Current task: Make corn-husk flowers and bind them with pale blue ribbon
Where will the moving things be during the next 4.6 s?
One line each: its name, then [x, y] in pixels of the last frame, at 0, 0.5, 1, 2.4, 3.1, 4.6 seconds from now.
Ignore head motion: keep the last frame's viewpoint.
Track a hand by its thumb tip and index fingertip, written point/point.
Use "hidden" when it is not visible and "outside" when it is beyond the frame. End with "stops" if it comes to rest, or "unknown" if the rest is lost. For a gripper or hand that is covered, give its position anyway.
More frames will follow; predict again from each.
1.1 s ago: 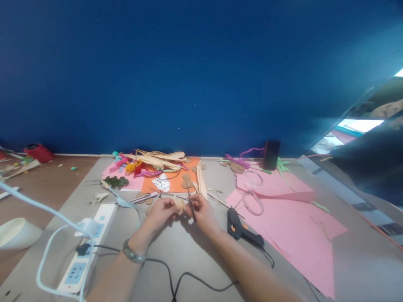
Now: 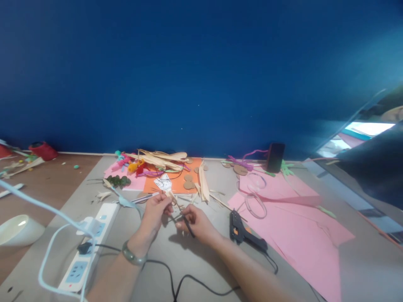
left hand: [173, 196]/[170, 203] [175, 197]/[171, 204] [174, 197]/[171, 204] [171, 195]/[170, 199] [175, 199]/[171, 203] [177, 204]/[172, 208]
right hand: [175, 225]/[185, 216] [176, 224]/[185, 217] [177, 224]/[187, 217] [178, 225]/[187, 216] [179, 228]/[188, 218] [181, 231]/[192, 222]

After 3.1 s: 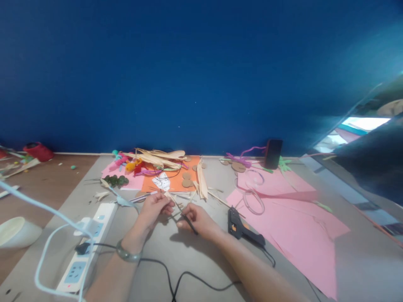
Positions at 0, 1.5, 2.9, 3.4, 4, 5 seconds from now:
black-handled scissors: [185, 216] [188, 218] [175, 195] [178, 195] [183, 192] [180, 212]
left hand: [173, 197]/[169, 202] [175, 202]/[170, 207] [162, 204]/[160, 207] [169, 195]/[165, 196] [171, 198]/[168, 204] [167, 193]/[164, 198]
right hand: [177, 226]/[186, 216] [179, 229]/[190, 220] [175, 202]/[175, 195] [172, 196]/[176, 189] [174, 198]/[183, 190] [171, 222]/[180, 210]

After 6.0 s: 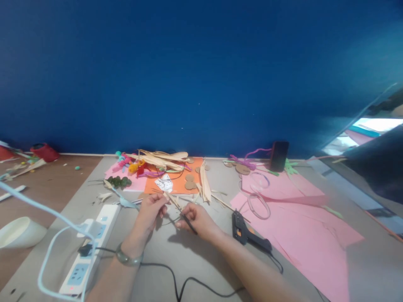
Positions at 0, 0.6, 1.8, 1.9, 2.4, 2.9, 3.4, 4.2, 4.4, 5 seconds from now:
black-handled scissors: [183, 216] [185, 216] [194, 203] [194, 203] [194, 204] [195, 203] [191, 208] [183, 218] stops
small corn-husk piece: [171, 198] [171, 200] [180, 204] [180, 204] [181, 204] [180, 204] [182, 206] [174, 202] stops
left hand: [171, 197]/[168, 204] [171, 198]/[168, 205] [173, 202]/[175, 204] [175, 203]/[177, 205] [174, 197]/[175, 200] [170, 199]/[172, 211] [180, 203]/[178, 208] [171, 200]/[169, 208] stops
right hand: [174, 226]/[185, 217] [176, 227]/[187, 218] [184, 209]/[192, 201] [184, 209]/[192, 202] [185, 209]/[193, 202] [185, 209]/[193, 202] [181, 214]/[189, 205] [173, 231]/[183, 217] stops

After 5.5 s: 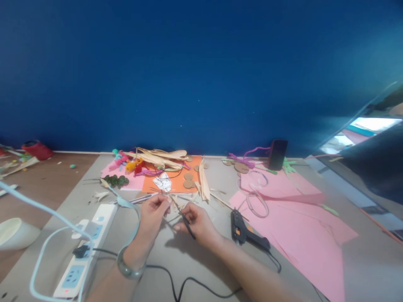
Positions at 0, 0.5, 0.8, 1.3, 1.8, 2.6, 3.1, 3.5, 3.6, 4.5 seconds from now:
black-handled scissors: [183, 217] [186, 213] [193, 205] [193, 205] [188, 212] [187, 216] [188, 216] [189, 216] [190, 216] [192, 211]
small corn-husk piece: [172, 200] [174, 202] [181, 209] [181, 209] [169, 198] stops
left hand: [170, 199]/[169, 206] [172, 198]/[171, 203] [180, 206]/[177, 208] [182, 208]/[178, 212] [175, 198]/[170, 206] [174, 200]/[169, 206] stops
right hand: [173, 231]/[185, 216] [176, 223]/[187, 213] [184, 212]/[192, 201] [184, 210]/[191, 201] [179, 221]/[187, 207] [178, 229]/[186, 214] [179, 230]/[187, 215] [181, 230]/[189, 216] [181, 230]/[190, 216] [182, 219]/[191, 209]

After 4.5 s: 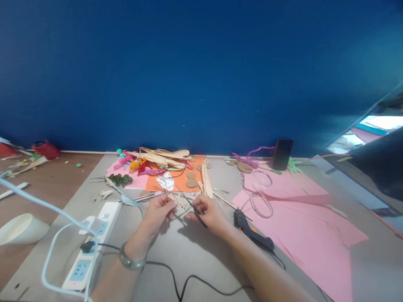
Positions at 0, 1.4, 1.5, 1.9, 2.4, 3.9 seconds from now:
black-handled scissors: [195, 210] [149, 188] [128, 186] [117, 183] [133, 175] [147, 176]
pale blue ribbon: [128, 200] [128, 200] [128, 200] [133, 202] [138, 201] [138, 212]
corn-husk flower: [106, 194] [106, 194] [106, 194] [106, 194] [114, 180] [136, 173]
right hand: [185, 218]/[194, 208] [152, 195]/[146, 191] [131, 190]/[127, 186] [121, 192]/[121, 186] [122, 183]/[129, 174] [134, 188]/[142, 176]

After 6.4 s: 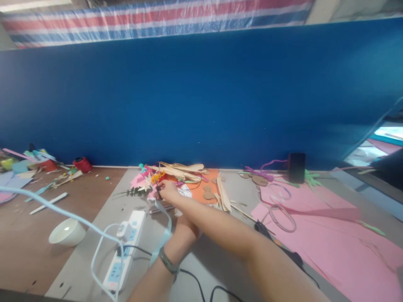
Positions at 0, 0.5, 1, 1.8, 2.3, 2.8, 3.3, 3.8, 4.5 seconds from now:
black-handled scissors: [158, 190] [188, 172] [215, 205] [215, 210] [211, 222] [211, 222] [211, 221] [212, 221] [216, 213]
small corn-husk piece: hidden [193, 207] [204, 211] [202, 210] [199, 207] [197, 207] [197, 207] [197, 207] [206, 220]
corn-husk flower: [147, 183] [144, 200] stops
right hand: [152, 197]/[156, 190] [182, 179]/[185, 172] [207, 212]/[211, 203] [206, 212]/[209, 205] [204, 233]/[207, 222] [205, 234]/[206, 223] [205, 233]/[207, 223] [205, 228]/[208, 222] [208, 221]/[210, 209]

